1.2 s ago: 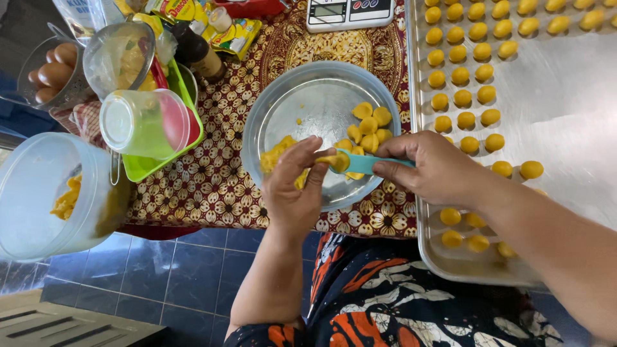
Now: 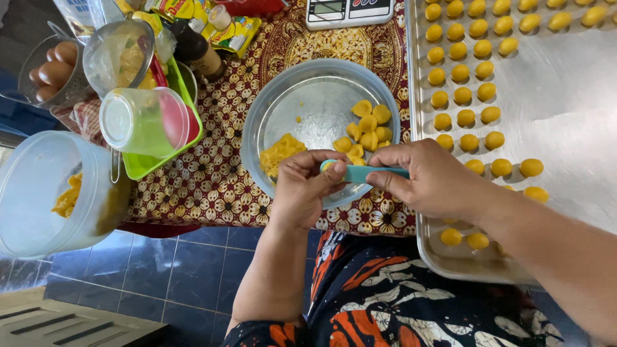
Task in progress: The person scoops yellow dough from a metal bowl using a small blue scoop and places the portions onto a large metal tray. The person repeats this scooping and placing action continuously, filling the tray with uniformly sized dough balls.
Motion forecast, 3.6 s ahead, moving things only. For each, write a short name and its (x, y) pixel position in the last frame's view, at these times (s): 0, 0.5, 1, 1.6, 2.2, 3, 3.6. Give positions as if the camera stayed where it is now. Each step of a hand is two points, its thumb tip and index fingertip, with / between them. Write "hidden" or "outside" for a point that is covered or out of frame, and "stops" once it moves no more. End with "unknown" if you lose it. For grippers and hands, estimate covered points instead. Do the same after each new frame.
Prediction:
small blue scoop: (359, 173) (359, 171) (357, 164) (355, 168) (355, 175) (377, 141) (307, 166)
yellow dough portion: (330, 168) (334, 169) (332, 162) (330, 166) (329, 173) (350, 170) hidden
left hand: (345, 164)/(343, 156) (323, 155)/(340, 147) (340, 179)/(318, 147) (302, 160)/(306, 151) (350, 187)/(333, 150) (308, 158)/(312, 134) (262, 148)/(271, 142)
right hand: (370, 168)/(364, 181) (371, 171)/(363, 178) (377, 167)/(366, 177) (371, 171)/(363, 180) (366, 172)/(359, 177) (396, 145)/(389, 154) (306, 179)/(314, 173)

